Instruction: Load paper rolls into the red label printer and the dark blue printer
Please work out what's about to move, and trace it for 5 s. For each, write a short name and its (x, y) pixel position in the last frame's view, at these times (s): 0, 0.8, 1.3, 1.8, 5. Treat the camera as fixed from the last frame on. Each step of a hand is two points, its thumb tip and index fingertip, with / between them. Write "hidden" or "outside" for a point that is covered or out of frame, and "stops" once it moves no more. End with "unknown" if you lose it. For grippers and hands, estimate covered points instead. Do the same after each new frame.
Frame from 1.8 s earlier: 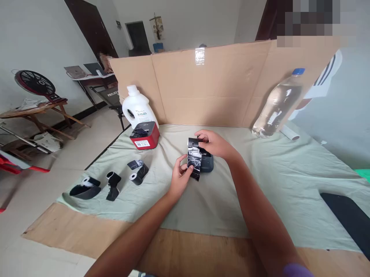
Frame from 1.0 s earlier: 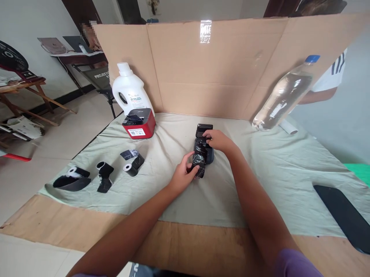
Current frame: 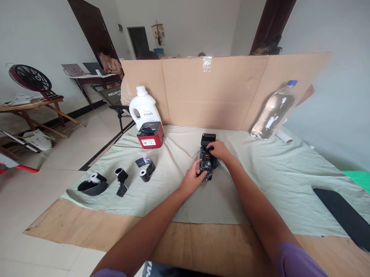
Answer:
dark blue printer: (210, 155) (208, 153) (208, 154) (208, 155) (266, 147)
black paper roll: (205, 158) (210, 162) (209, 163) (209, 164) (279, 155)
left hand: (208, 171)/(203, 160) (208, 174)/(212, 166) (208, 177)/(213, 172) (206, 179)/(214, 174) unknown
right hand: (211, 151)/(206, 148) (213, 142)/(212, 137) (212, 147)/(209, 144) (212, 150)/(208, 146) (293, 127)/(289, 125)

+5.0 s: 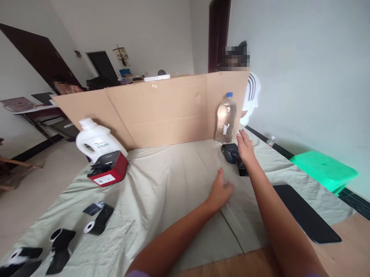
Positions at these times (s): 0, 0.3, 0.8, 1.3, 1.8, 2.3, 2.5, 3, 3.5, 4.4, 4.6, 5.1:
red label printer: (108, 169) (112, 166) (114, 166) (130, 149) (173, 166) (173, 175) (173, 175) (173, 174) (172, 175) stops
right hand: (238, 134)/(238, 130) (178, 160)/(179, 150) (100, 179)/(118, 154) (114, 164)/(138, 137) (166, 186)/(184, 156) (169, 191)/(184, 165) (170, 191)/(184, 165) (171, 191)/(184, 166) (170, 191)/(183, 167) (171, 192)/(180, 172) (171, 192)/(181, 171) (172, 192)/(182, 169)

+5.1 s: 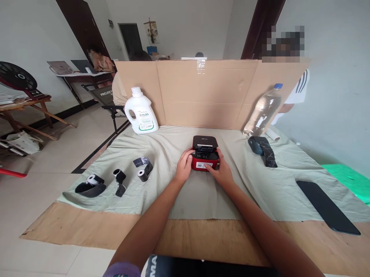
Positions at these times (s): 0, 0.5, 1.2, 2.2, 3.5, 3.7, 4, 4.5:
black paper roll: (144, 172) (144, 172) (144, 172) (144, 172) (155, 155) (183, 147) (204, 154) (204, 153)
black paper roll: hidden hidden hidden (150, 135) (147, 150) stops
right hand: (206, 164)/(217, 148) (208, 165)/(215, 150) (207, 145)/(205, 147) (153, 136)/(155, 132) (154, 150)/(160, 146) (186, 140)/(188, 137) (204, 146)/(201, 143) (205, 146)/(201, 145)

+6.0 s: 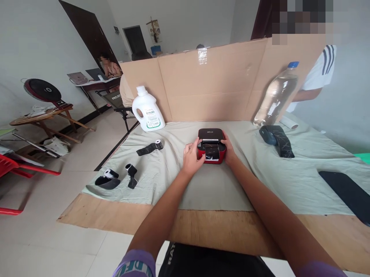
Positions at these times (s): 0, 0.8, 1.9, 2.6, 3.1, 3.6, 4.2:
dark blue printer: (268, 135) (268, 135) (268, 135) (268, 135) (268, 135) (271, 133) (250, 138)
red label printer: (212, 145) (211, 144) (212, 144) (152, 133) (148, 133) stops
black paper roll: (157, 145) (158, 143) (146, 166) stops
left hand: (202, 153)/(199, 136) (164, 141)/(158, 134) (181, 148)/(177, 145) (143, 132)/(145, 131) (136, 132)/(137, 131) (211, 176)/(213, 165) (218, 186)/(220, 172)

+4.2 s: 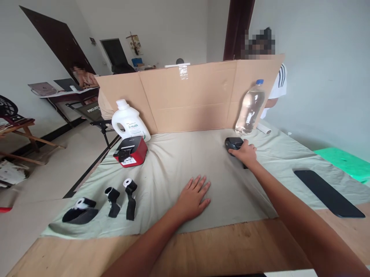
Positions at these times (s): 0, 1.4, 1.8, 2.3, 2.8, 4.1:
dark blue printer: (234, 145) (199, 162) stops
left hand: (210, 200)/(211, 184) (185, 155)/(185, 155) (191, 162)/(190, 161) (190, 162)/(190, 161) (190, 162)/(190, 161) (191, 162)/(192, 158)
right hand: (229, 150)/(243, 142) (209, 161)/(209, 154) (209, 163)/(206, 155) stops

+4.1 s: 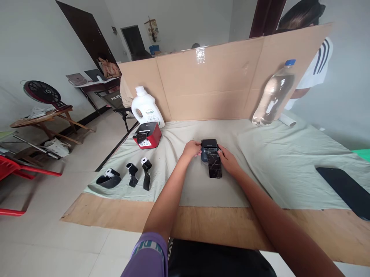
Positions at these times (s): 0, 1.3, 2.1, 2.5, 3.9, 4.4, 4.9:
black paper roll: (214, 162) (214, 162) (212, 150) (188, 149) (170, 151) (164, 148) (109, 175)

